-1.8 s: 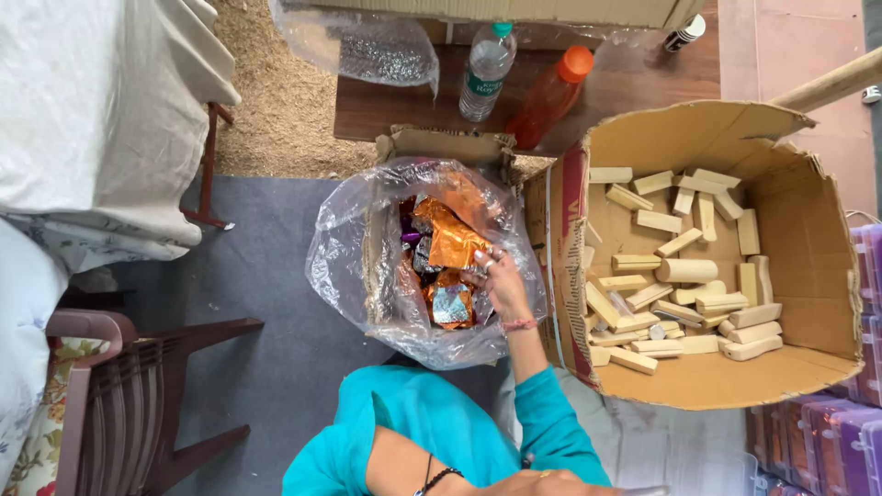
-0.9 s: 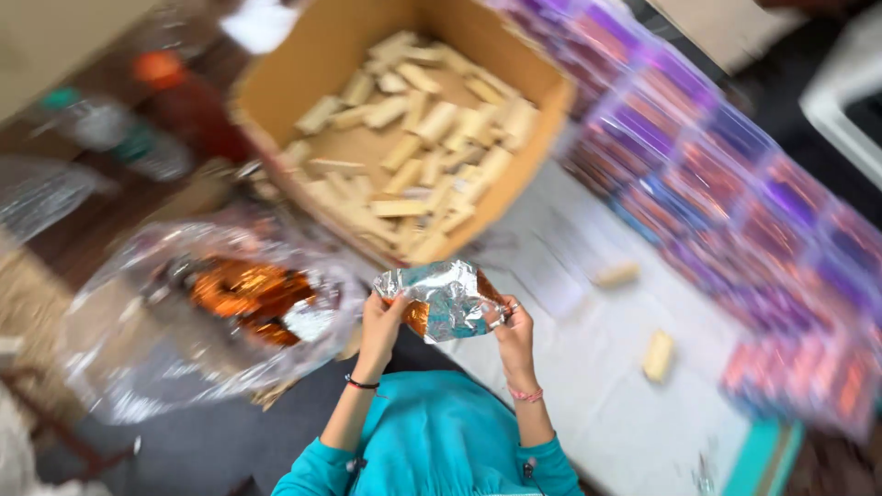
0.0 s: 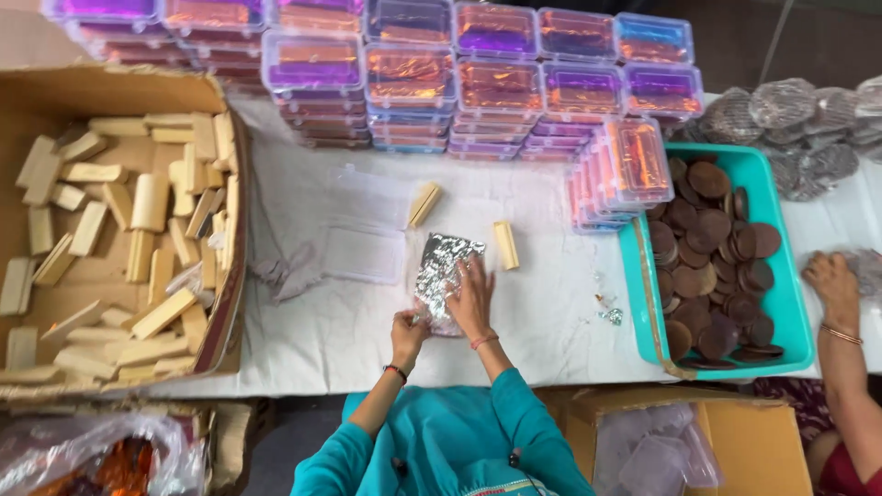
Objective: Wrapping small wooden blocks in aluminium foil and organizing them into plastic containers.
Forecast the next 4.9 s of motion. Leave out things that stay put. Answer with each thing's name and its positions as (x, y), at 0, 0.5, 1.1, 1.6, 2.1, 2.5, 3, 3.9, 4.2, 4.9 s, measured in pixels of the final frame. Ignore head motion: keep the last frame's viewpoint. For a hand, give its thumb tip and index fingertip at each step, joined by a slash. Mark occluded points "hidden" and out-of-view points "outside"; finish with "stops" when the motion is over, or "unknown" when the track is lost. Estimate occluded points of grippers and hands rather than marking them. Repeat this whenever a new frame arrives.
orange and silver foil sheet: (446, 278) (457, 278) (446, 291) (445, 293) (447, 299) (458, 297) (454, 290) (447, 296) (452, 290) (448, 297)
small wooden block: (506, 245) (509, 232) (456, 248) (448, 253) (461, 264) (462, 267) (456, 265) (441, 273) hidden hidden
left hand: (425, 320)/(415, 314) (452, 331)/(457, 296) (456, 349)/(454, 308) (437, 340)/(444, 310) (440, 270)/(450, 255) (446, 273)/(454, 256) (443, 274)/(449, 256) (436, 318)/(434, 302) (442, 279)/(449, 262) (427, 308)/(437, 284)
right hand: (453, 283)/(465, 259) (509, 240)/(517, 234) (462, 266)/(462, 241) (457, 270)/(454, 245) (466, 267)/(474, 242) (469, 259)/(469, 252) (461, 279)/(460, 259) (461, 290)/(454, 277) (456, 293)/(456, 279) (460, 298)/(455, 279)

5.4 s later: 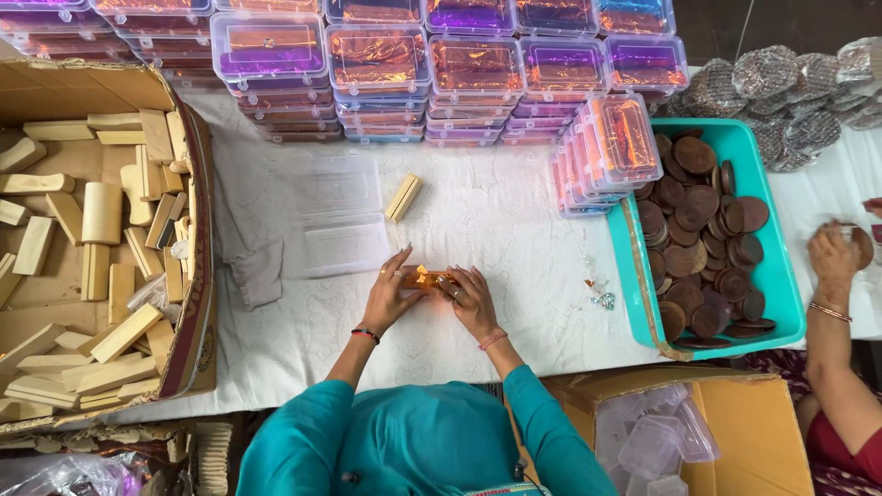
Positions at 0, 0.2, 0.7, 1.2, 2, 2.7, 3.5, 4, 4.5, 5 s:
orange and silver foil sheet: (429, 281) (434, 280) (434, 273) (434, 267) (432, 283) (428, 302) (422, 305) (426, 314) (426, 323) (414, 290)
clear hinged plastic container: (345, 245) (345, 245) (345, 245) (345, 245) (345, 245) (345, 245) (345, 245) (345, 245) (345, 245) (315, 241)
left hand: (423, 294)/(418, 265) (424, 286)/(426, 275) (421, 274)/(419, 269) (421, 276)/(416, 271) (418, 295)/(403, 272) (412, 300)/(390, 275) (411, 299)/(412, 293) (411, 309)/(412, 304) (410, 317)/(418, 298) (325, 249)/(305, 225)
right hand: (443, 300)/(441, 280) (451, 297)/(442, 280) (441, 283)/(445, 275) (445, 270)/(444, 267) (444, 293)/(446, 285) (437, 307)/(440, 297) (435, 310)/(437, 303) (437, 315)/(433, 304) (438, 328)/(431, 320) (426, 301)/(424, 284)

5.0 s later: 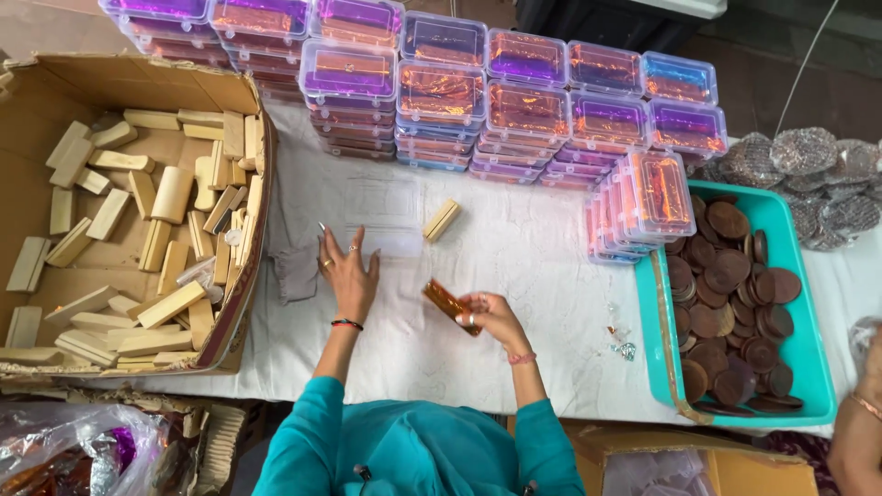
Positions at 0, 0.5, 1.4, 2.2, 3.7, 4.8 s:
orange and silver foil sheet: (449, 306) (376, 270) (370, 279) (355, 290) stops
clear hinged plastic container: (379, 238) (384, 262) (361, 274) stops
red and silver foil sheet: hidden hidden hidden hidden outside (129, 455)
orange and silver foil sheet: hidden hidden outside outside outside (258, 474)
left hand: (374, 256)/(361, 231) (368, 301)/(353, 290) (368, 368)/(345, 344) outside outside (169, 488)/outside
right hand: (460, 318)/(459, 303) (397, 276)/(392, 258) (397, 288)/(384, 265) (309, 383)/(297, 379) outside (228, 464)/(216, 460)

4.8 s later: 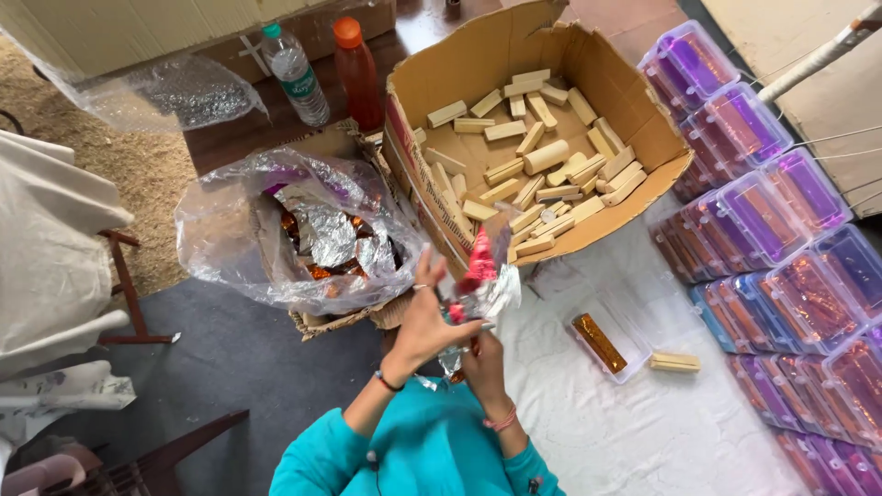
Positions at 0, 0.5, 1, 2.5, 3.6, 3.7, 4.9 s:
small wooden block: (674, 362) (674, 362) (674, 362) (674, 362) (674, 362) (674, 362) (627, 395)
red and silver foil sheet: (482, 280) (258, 242) (303, 246) (621, 420) (622, 415) (611, 418) (605, 414)
orange and silver foil sheet: (448, 358) (484, 262) (368, 250) (355, 222) stops
left hand: (473, 319)/(425, 252) (282, 275)/(276, 263) (313, 281)/(313, 277) (580, 403)/(586, 392) (592, 444)/(622, 409) (591, 448)/(621, 412) (575, 434)/(586, 404)
right hand: (462, 336)/(458, 325) (488, 274)/(495, 265) (362, 277)/(353, 264) (636, 451)/(656, 430) (663, 428)/(694, 420) (672, 381)/(692, 364) (616, 401)/(631, 385)

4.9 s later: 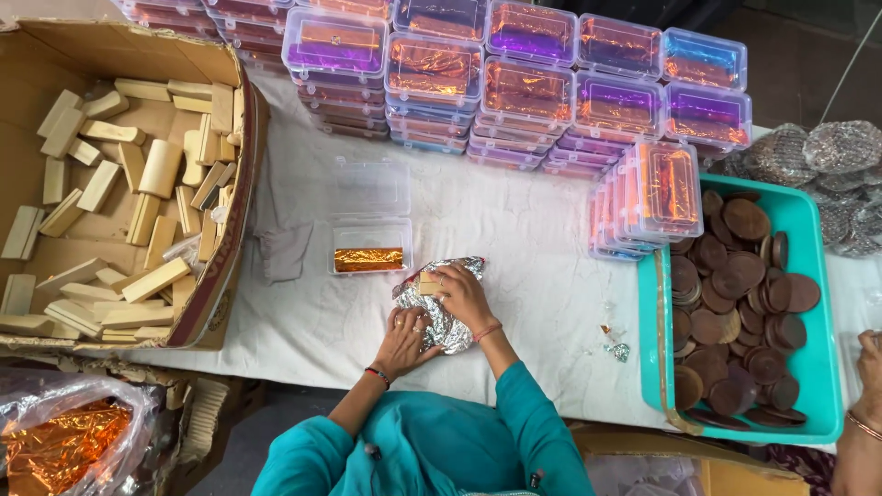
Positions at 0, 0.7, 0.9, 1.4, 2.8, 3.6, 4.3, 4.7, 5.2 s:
red and silver foil sheet: (444, 306) (441, 318) (440, 321) (436, 320) (438, 310) (444, 293) (447, 299) (456, 273) (433, 279)
left hand: (440, 344)/(426, 315) (428, 293)/(429, 282) (425, 295)/(429, 284) (433, 304)/(435, 273) (417, 316)/(432, 298) (425, 286)/(424, 277) (426, 286)/(420, 277) (396, 262)/(395, 247) (409, 262)/(409, 253)
right hand: (434, 296)/(429, 274) (445, 279)/(447, 255) (444, 297)/(443, 268) (446, 305)/(445, 285) (450, 303)/(447, 287) (437, 325)/(446, 287) (466, 297)/(466, 294) (482, 279)/(479, 273) (457, 283)/(456, 279)

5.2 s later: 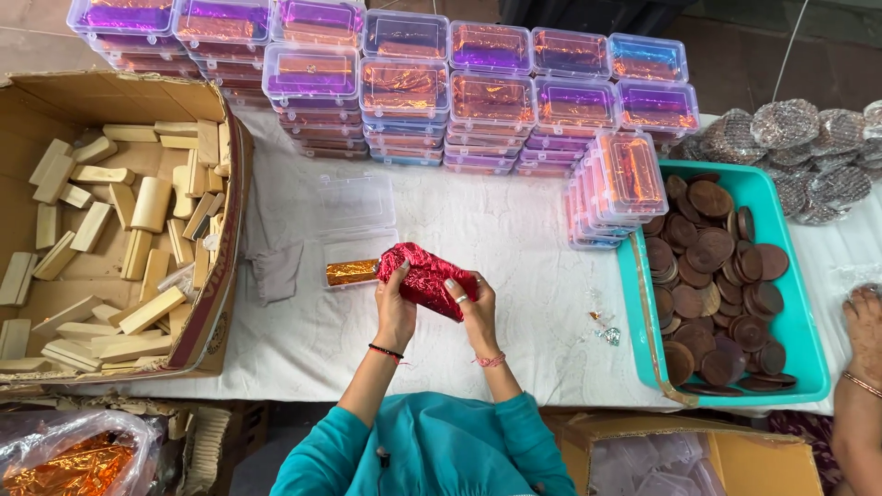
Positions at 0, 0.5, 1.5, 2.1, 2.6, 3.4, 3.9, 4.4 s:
clear hinged plastic container: (358, 256) (358, 256) (358, 256) (358, 256) (358, 256) (358, 256) (361, 236) (365, 239)
red and silver foil sheet: (427, 280) (426, 286) (399, 311) (379, 319) (381, 299) (376, 238) stops
left hand: (403, 266)/(402, 258) (400, 271)/(397, 264) (387, 307)/(390, 292) (373, 313)/(382, 302) (364, 301)/(366, 287) (360, 250)/(364, 240) (362, 255)/(360, 242) (364, 260)/(362, 245)
right hand: (451, 281)/(449, 278) (445, 288)/(445, 291) (422, 324)/(421, 312) (394, 329)/(394, 312) (390, 307)/(394, 290) (386, 247)/(377, 234) (392, 255)/(396, 232) (416, 197)/(416, 193)

